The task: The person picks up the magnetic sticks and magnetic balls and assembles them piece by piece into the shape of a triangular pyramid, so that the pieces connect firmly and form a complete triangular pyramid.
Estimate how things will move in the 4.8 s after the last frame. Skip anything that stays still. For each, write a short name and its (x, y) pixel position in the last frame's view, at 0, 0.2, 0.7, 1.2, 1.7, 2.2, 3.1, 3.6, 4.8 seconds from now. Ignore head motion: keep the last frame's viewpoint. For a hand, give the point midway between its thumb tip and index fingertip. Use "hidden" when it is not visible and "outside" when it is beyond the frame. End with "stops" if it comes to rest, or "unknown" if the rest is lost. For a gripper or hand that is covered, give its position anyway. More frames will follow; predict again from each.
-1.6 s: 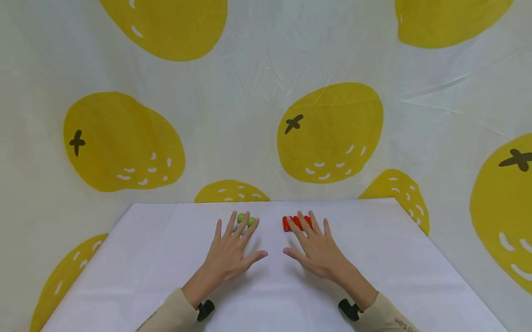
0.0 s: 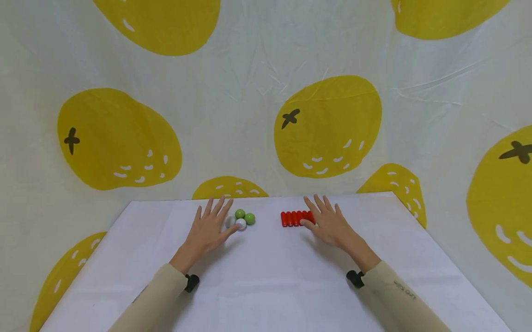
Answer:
white magnetic ball: (230, 220) (230, 220) (230, 220) (230, 220) (230, 223) (230, 223) (231, 230) (237, 240) (243, 254)
red magnetic stick: (308, 217) (308, 217) (308, 217) (308, 217) (311, 217) (312, 214) (313, 213) (312, 213) (287, 234)
left hand: (240, 214) (240, 212) (239, 209) (232, 211) (235, 220) (235, 222) (235, 230) (243, 240) (250, 253)
right hand: (310, 211) (312, 208) (315, 208) (318, 210) (317, 214) (319, 216) (319, 215) (319, 215) (293, 236)

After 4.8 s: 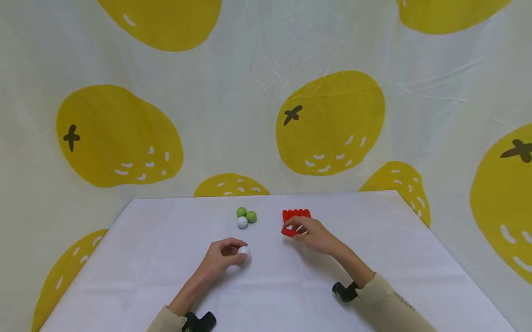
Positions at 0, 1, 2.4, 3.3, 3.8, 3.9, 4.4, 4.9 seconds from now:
red magnetic stick: (288, 232) (271, 249) (260, 254) stops
right hand: (294, 234) (276, 251) (265, 254) (267, 253) (270, 248) (271, 244) (266, 226) (251, 219)

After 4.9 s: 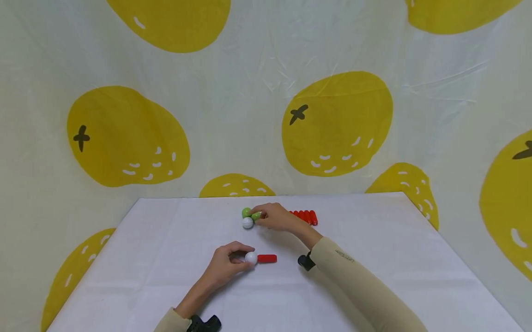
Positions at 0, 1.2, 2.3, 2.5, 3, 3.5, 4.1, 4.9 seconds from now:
white magnetic ball: (248, 222) (248, 226) (260, 225) (264, 228) (274, 236) (283, 244) (286, 252) (283, 256)
right hand: (257, 220) (252, 226) (263, 226) (267, 228) (277, 236) (288, 245) (290, 253) (287, 256)

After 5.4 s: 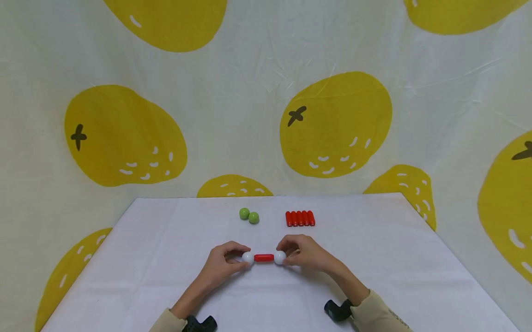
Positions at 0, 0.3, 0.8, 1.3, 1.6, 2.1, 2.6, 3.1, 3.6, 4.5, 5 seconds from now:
right hand: (284, 258) (285, 258) (284, 258) (285, 258) (284, 257) (285, 256) (301, 235) (316, 214) stops

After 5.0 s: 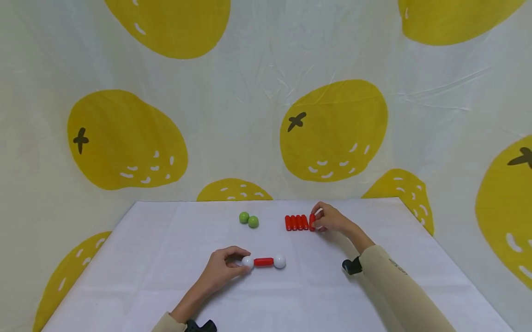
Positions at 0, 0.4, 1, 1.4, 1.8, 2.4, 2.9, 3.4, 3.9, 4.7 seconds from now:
red magnetic stick: (313, 222) (315, 222) (314, 223) (304, 227) (292, 233) (279, 241) (275, 243) (273, 244) stops
right hand: (318, 220) (320, 218) (318, 221) (308, 225) (296, 231) (283, 240) (278, 242) (276, 243) stops

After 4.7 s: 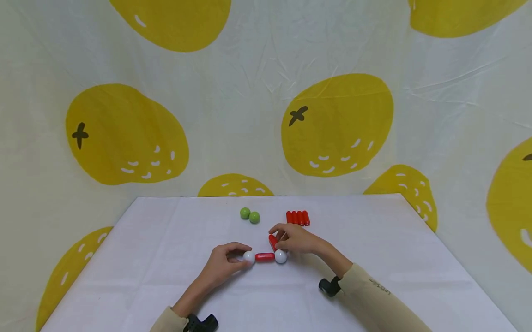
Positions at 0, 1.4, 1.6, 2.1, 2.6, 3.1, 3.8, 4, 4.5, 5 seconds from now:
green magnetic ball: (254, 218) (254, 218) (254, 218) (256, 219) (258, 224) (262, 225) (267, 232) stops
right hand: (277, 242) (265, 216) (263, 216) (262, 221) (261, 225) (264, 227) (269, 234) stops

